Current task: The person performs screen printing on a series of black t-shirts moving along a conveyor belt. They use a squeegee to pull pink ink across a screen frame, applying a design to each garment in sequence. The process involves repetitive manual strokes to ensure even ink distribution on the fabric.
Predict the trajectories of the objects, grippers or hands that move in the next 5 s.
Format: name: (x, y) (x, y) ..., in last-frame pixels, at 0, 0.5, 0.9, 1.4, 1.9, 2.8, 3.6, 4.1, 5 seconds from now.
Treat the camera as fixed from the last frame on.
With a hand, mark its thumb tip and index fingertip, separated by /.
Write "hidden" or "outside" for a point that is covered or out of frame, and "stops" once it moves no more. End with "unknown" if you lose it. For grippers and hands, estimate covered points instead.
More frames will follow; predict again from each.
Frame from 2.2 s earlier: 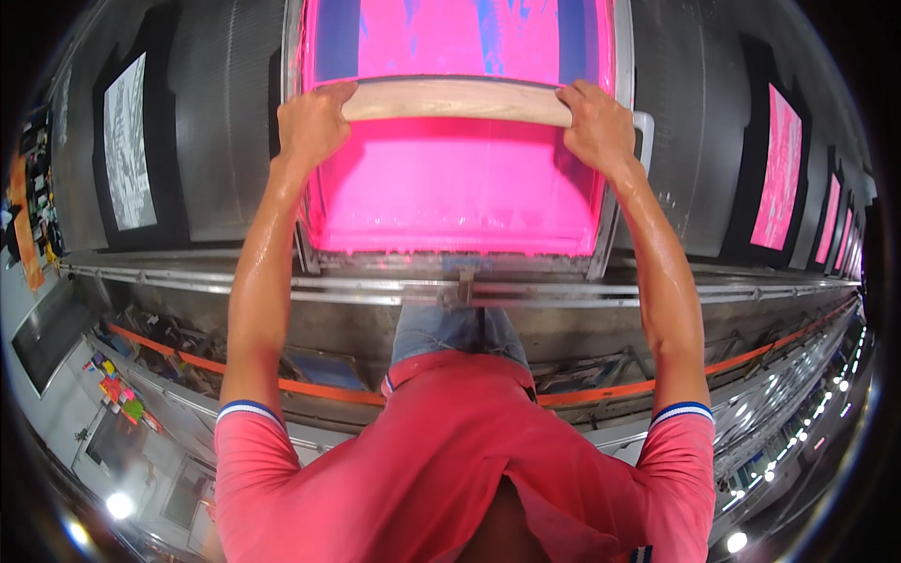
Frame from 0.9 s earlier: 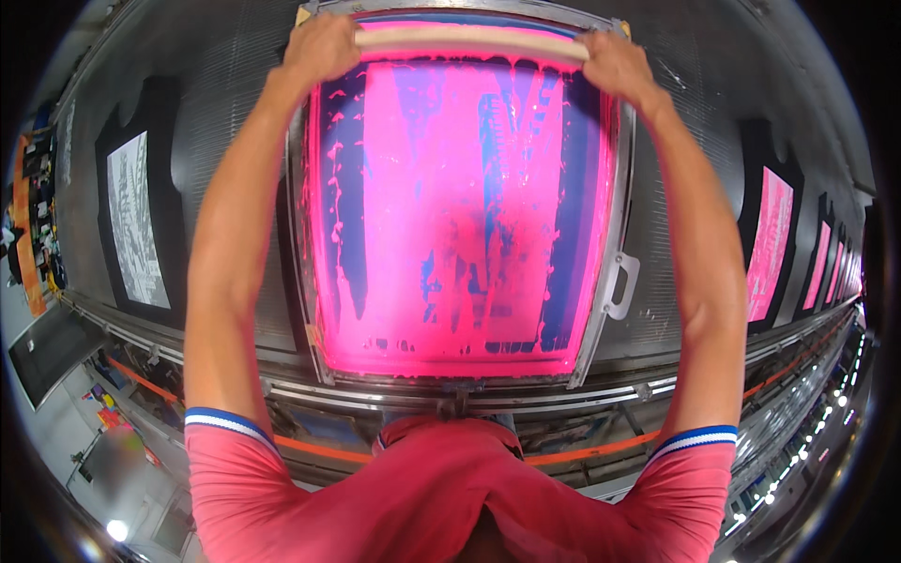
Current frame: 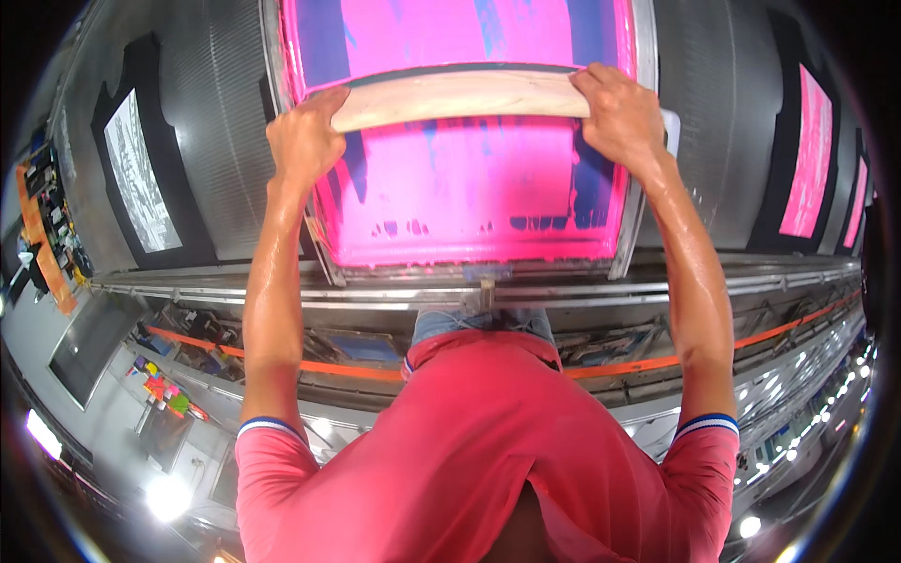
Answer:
wooden squeegee: (462, 96) (474, 259) (469, 229) (481, 250) (477, 254) (465, 3) (466, 45) (473, 265) (216, 254)
metal screen printing frame with pink mesh: (465, 99) (465, 99) (452, 56) (472, 54) (461, 57) (480, 69) (487, 60) (477, 42) (231, 78)
left hand: (325, 125)/(345, 90) (365, 269)/(380, 242) (417, 248)/(408, 230) (449, 259)/(456, 242) (448, 262)/(453, 244) (397, 9)/outside (420, 52)/(442, 29) (453, 272)/(456, 250) (197, 267)/(197, 251)
right hand: (599, 107)/(587, 90) (574, 263)/(570, 248) (629, 137)/(654, 111) (662, 103)/(655, 97) (664, 97)/(657, 91) (675, 123)/(669, 116) (684, 118)/(682, 109) (682, 96)/(681, 83) (233, 114)/(246, 99)

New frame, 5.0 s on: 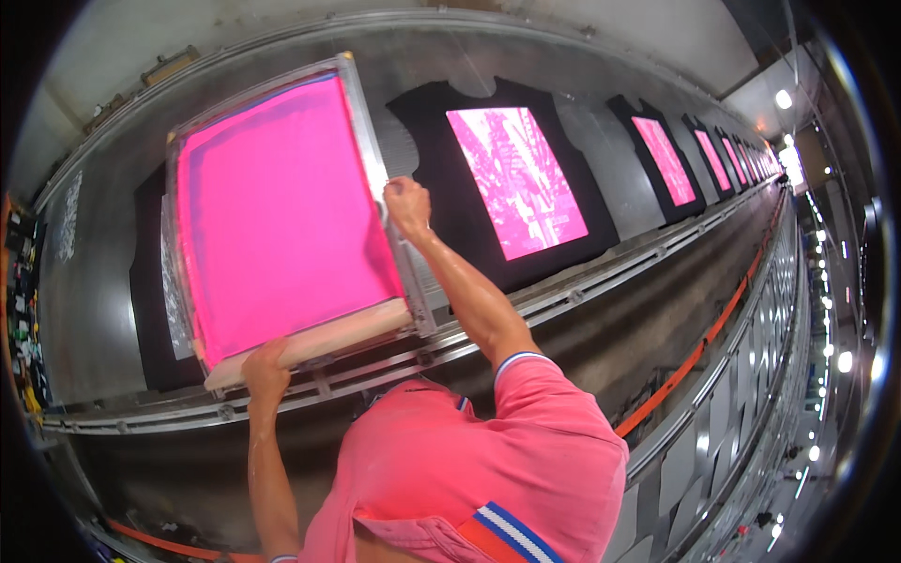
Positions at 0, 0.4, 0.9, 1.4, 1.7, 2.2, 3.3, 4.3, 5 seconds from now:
wooden squeegee: (310, 345) (238, 374) (236, 370) (231, 366) (235, 370) (203, 234) (212, 317) (201, 197) (201, 211)
metal screen printing frame with pink mesh: (282, 218) (223, 252) (219, 253) (225, 259) (227, 255) (214, 268) stops
left hand: (277, 363)/(284, 341) (207, 389)/(214, 370) (211, 381)/(217, 366) (204, 377)/(212, 362) (207, 381)/(215, 364) (187, 246)/(191, 240) (167, 338)/(170, 320) (154, 222)/(159, 218) (150, 240)/(159, 226)
right hand: (389, 185)/(390, 182) (305, 232)/(308, 229) (308, 230)/(313, 226) (305, 230)/(308, 229) (306, 229)/(310, 229) (262, 204)/(267, 208) (278, 292)/(270, 289) (257, 166)/(256, 168) (261, 183)/(253, 181)

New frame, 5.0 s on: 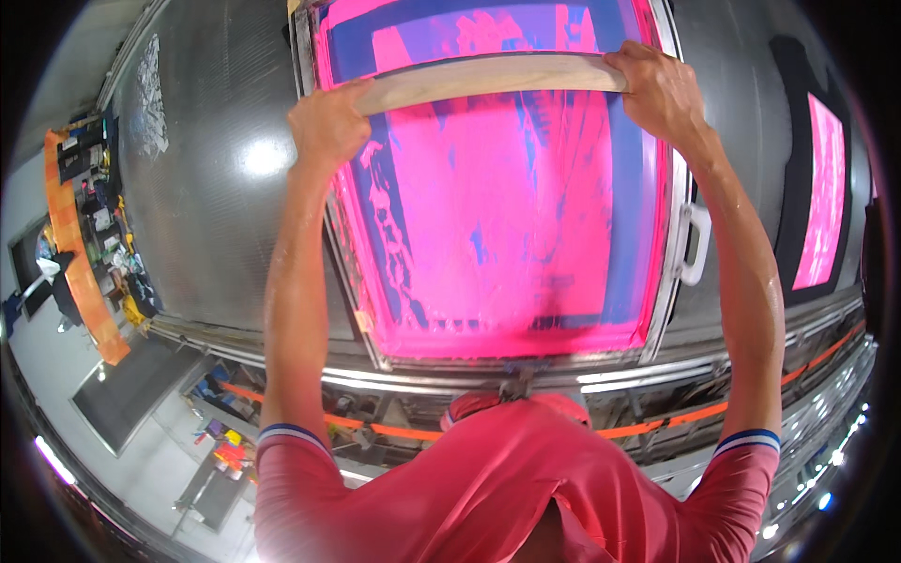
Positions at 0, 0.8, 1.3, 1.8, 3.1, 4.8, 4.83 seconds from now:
wooden squeegee: (493, 75) (510, 340) (508, 303) (517, 332) (499, 30) (368, 339) (350, 338)
metal screen printing frame with pink mesh: (496, 172) (496, 172) (496, 172) (505, 141) (522, 155) (354, 164) (336, 172)
left hand: (352, 110)/(367, 81) (408, 340)/(419, 317) (482, 314)/(484, 303) (495, 344)/(503, 322) (429, 47)/(428, 41) (363, 341)/(364, 339) (345, 340)/(346, 336)
right hand: (638, 77)/(614, 59) (604, 346)/(603, 339) (650, 264)/(665, 229) (694, 176)/(684, 170) (709, 210)/(700, 209) (588, 205)/(588, 227) (539, 210)/(549, 231)

